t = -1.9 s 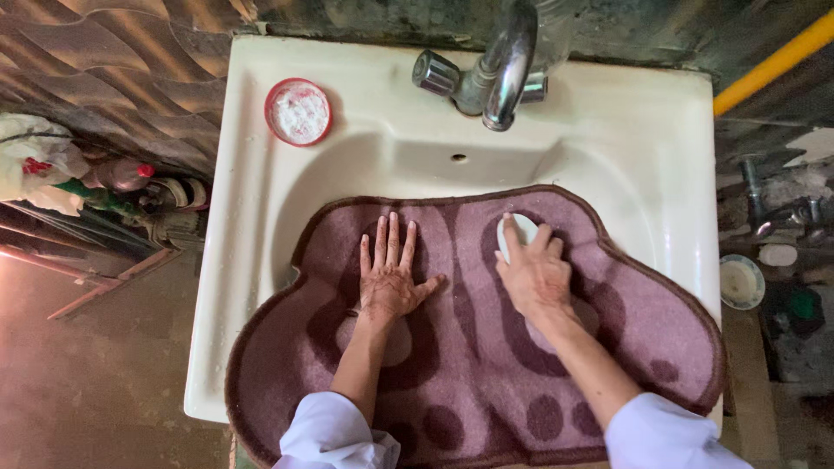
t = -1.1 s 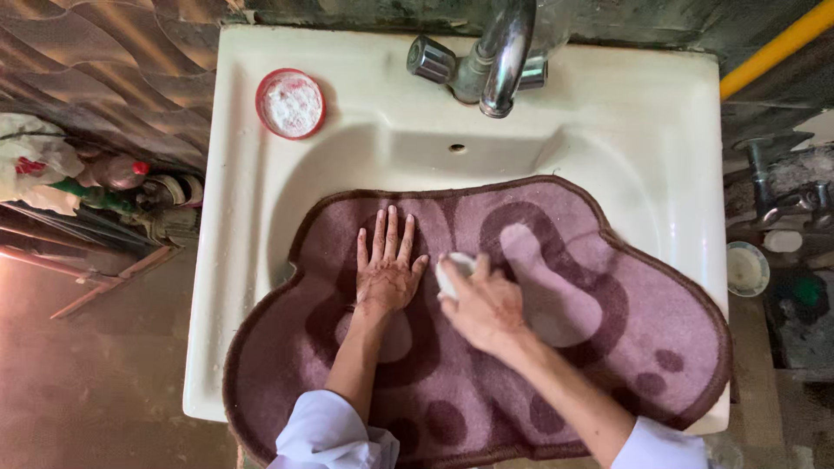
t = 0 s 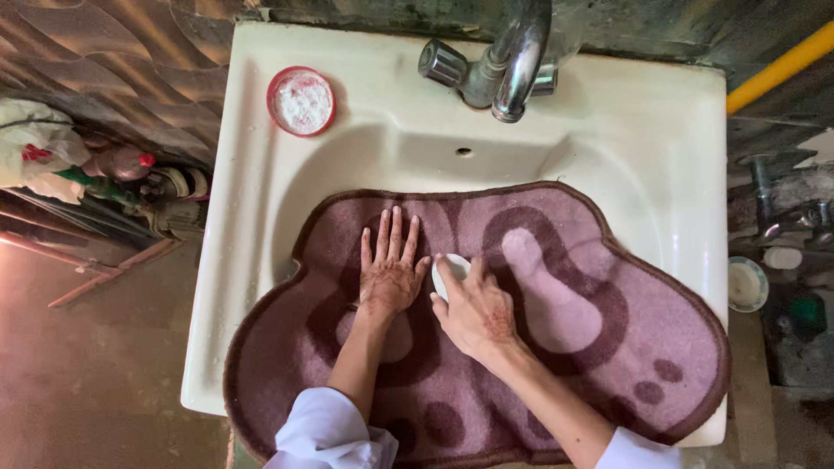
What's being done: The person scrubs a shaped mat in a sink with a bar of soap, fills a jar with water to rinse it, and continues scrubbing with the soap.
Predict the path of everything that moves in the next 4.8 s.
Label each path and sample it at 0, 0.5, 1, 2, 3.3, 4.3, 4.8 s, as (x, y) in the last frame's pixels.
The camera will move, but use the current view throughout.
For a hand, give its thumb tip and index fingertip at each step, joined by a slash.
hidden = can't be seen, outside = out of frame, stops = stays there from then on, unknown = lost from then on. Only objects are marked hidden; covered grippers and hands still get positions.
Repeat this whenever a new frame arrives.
white oval soap bar: (456, 283) (475, 257) (522, 226) (481, 228) (477, 222) (458, 255) (495, 238)
left hand: (427, 258)/(414, 216) (429, 260)/(416, 215) (429, 256)/(417, 215) (431, 257)/(415, 215) (451, 279)/(403, 212) (445, 274)/(404, 211) (442, 269)/(404, 212)
right hand: (442, 298)/(445, 262) (456, 267)/(464, 240) (498, 235)/(513, 201) (465, 239)/(473, 202) (458, 230)/(474, 201) (449, 271)/(461, 240) (482, 252)/(496, 221)

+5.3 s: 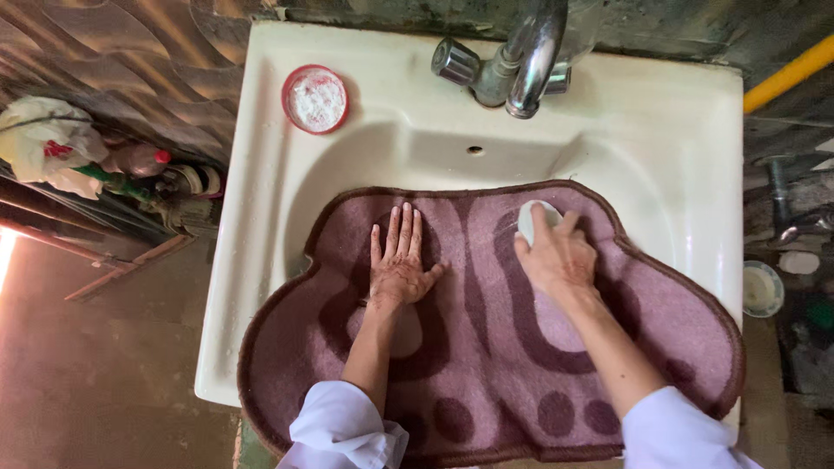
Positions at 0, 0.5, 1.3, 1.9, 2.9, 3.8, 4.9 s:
white oval soap bar: (541, 231) (487, 266) (544, 229) (505, 235) (490, 226) (451, 221) (537, 234)
left hand: (449, 264)/(415, 211) (449, 267)/(415, 211) (444, 260)/(414, 210) (429, 252)/(417, 209) (431, 253)/(418, 210) (429, 254)/(420, 213) (439, 253)/(425, 210)
right hand: (519, 239)/(538, 209) (468, 279)/(479, 243) (522, 231)/(545, 203) (489, 236)/(508, 217) (477, 229)/(493, 212) (436, 225)/(453, 200) (512, 251)/(535, 214)

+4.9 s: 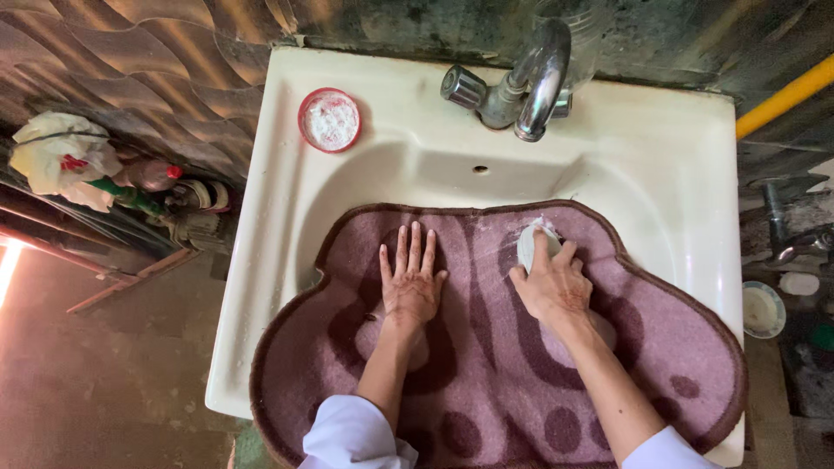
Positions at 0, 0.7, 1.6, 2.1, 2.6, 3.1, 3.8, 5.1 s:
purple footprint-shaped mat: (491, 345) (489, 343) (408, 306) stops
white oval soap bar: (541, 254) (541, 268) (541, 268) (491, 230) (499, 275) (502, 276) (541, 240) (535, 254)
left hand: (445, 272)/(431, 229) (435, 265)/(431, 216) (420, 232)/(405, 191) (488, 308)/(461, 247) (494, 327)/(465, 245) (502, 325)/(468, 244) (507, 328)/(463, 245) (505, 327)/(460, 245)
right hand: (517, 270)/(539, 234) (463, 246)/(453, 222) (432, 218)/(435, 185) (478, 259)/(498, 199) (482, 294)/(485, 245) (488, 288)/(493, 249) (518, 253)/(531, 213) (515, 264)/(528, 230)

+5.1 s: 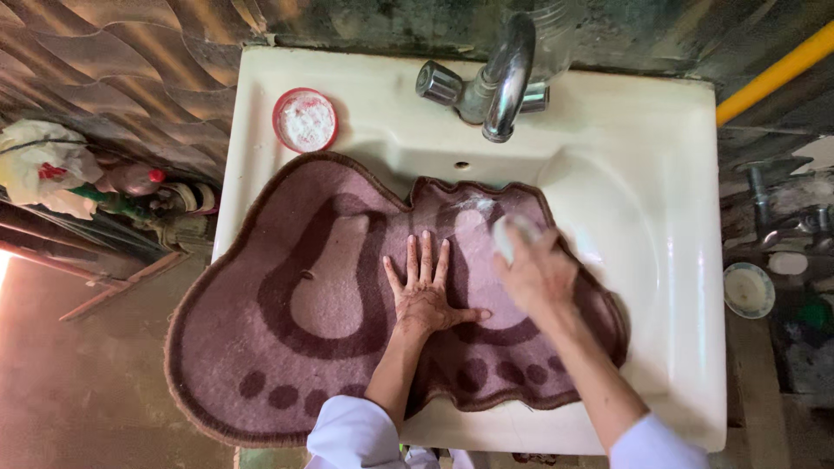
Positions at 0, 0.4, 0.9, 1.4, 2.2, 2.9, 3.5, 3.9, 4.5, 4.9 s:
white oval soap bar: (519, 245) (550, 244) (560, 245) (530, 250) (498, 252) (481, 265) (501, 269) (487, 285) (493, 293) (522, 271)
left hand: (488, 320)/(442, 239) (491, 320)/(444, 238) (491, 321)/(445, 238) (488, 319)/(445, 237) (483, 314)/(439, 234) (477, 314)/(435, 230) (484, 315)/(436, 232) (482, 314)/(437, 232) (470, 318)/(440, 234) (473, 313)/(438, 236)
right hand: (496, 256)/(509, 222) (521, 251)/(536, 216) (533, 253)/(548, 220) (510, 269)/(515, 229) (477, 270)/(484, 230) (462, 285)/(462, 247) (485, 283)/(492, 244) (475, 303)/(476, 264) (476, 307)/(479, 267) (494, 283)/(505, 246)

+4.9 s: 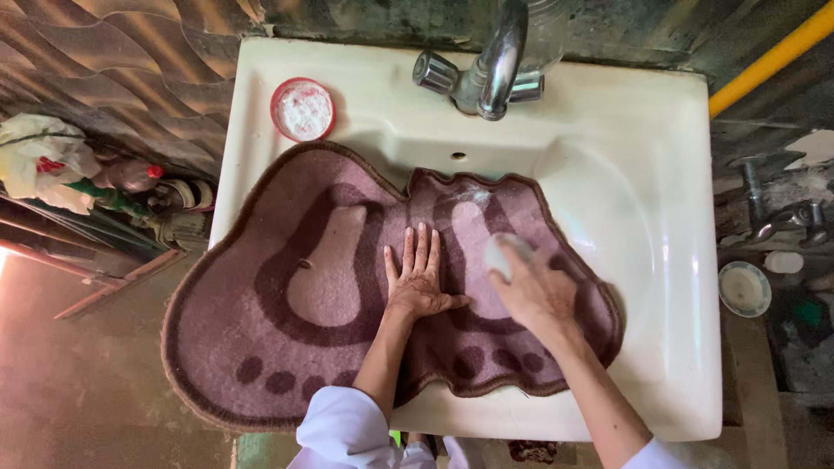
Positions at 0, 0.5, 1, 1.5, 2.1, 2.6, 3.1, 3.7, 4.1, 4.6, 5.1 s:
white oval soap bar: (512, 263) (518, 254) (494, 232) (486, 266) (485, 270) (459, 282) (483, 268) (503, 270) (548, 254) (521, 281) (541, 264)
left hand: (466, 307)/(431, 232) (474, 312)/(421, 230) (467, 311)/(416, 232) (464, 309)/(415, 231) (464, 310)/(416, 233) (429, 277)/(420, 230) (432, 275)/(420, 230) (434, 273)/(421, 229) (432, 274)/(420, 230) (433, 273)/(421, 230) (463, 293)/(441, 238)
right hand: (486, 276)/(496, 240) (494, 266)/(505, 230) (469, 244)/(476, 207) (469, 283)/(475, 251) (469, 283)/(473, 248) (443, 301)/(446, 261) (457, 280)/(464, 241) (488, 273)/(488, 244) (517, 264)/(528, 230) (503, 286)/(504, 250) (517, 274)/(528, 237)

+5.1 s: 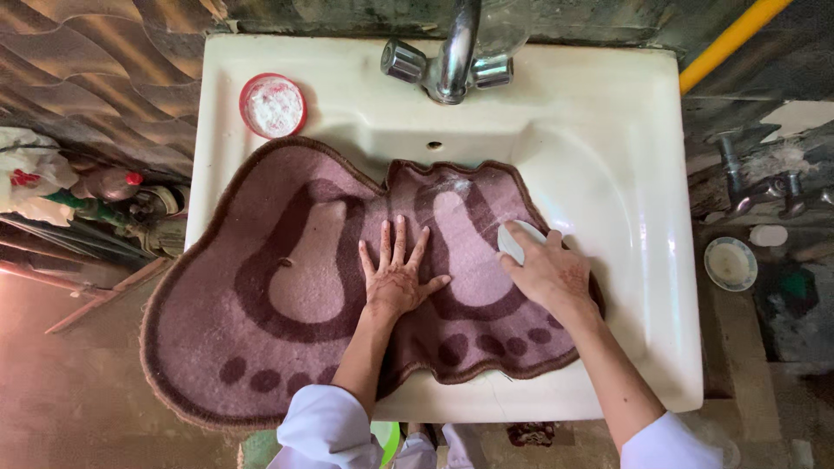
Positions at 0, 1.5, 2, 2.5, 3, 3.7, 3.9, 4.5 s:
white oval soap bar: (525, 248) (518, 230) (511, 209) (521, 205) (517, 192) (474, 225) (503, 218) (522, 215)
left hand: (450, 280)/(425, 227) (480, 304)/(437, 216) (478, 286)/(430, 205) (480, 289)/(437, 209) (479, 288)/(434, 207) (474, 290)/(428, 208) (476, 289)/(427, 209) (480, 285)/(444, 216)
right hand: (501, 259)/(511, 221) (495, 244)/(501, 200) (490, 225)/(496, 182) (491, 218)/(501, 176) (485, 209)/(494, 164) (453, 243)/(461, 204) (484, 232)/(494, 194) (495, 235)/(505, 194)

